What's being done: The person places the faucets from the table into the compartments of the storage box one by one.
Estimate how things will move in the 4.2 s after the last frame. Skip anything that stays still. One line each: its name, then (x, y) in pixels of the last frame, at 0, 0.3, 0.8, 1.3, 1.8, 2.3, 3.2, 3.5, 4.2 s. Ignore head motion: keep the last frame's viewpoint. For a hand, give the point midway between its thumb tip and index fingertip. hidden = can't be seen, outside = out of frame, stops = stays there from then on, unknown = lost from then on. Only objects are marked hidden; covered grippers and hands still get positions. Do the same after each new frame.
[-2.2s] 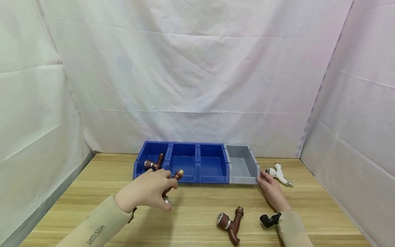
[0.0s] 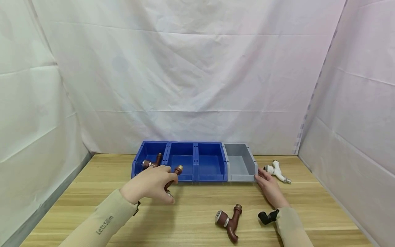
brown faucet with silver nozzle: (170, 183) (172, 182) (175, 181) (174, 179) (174, 178) (174, 176) (175, 175) (176, 174) hidden
left hand: (174, 196) (175, 196) (177, 195) (177, 193) (178, 192) (178, 189) (179, 188) (180, 186) unknown

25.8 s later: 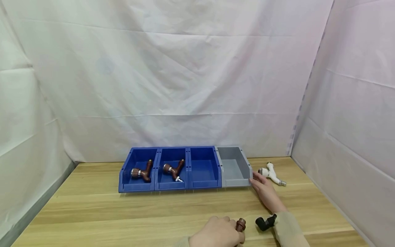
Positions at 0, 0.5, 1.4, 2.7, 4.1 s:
brown faucet with wide knob: (235, 233) (234, 232) (234, 232) (233, 230) (228, 226)
left hand: outside outside outside outside (235, 246)

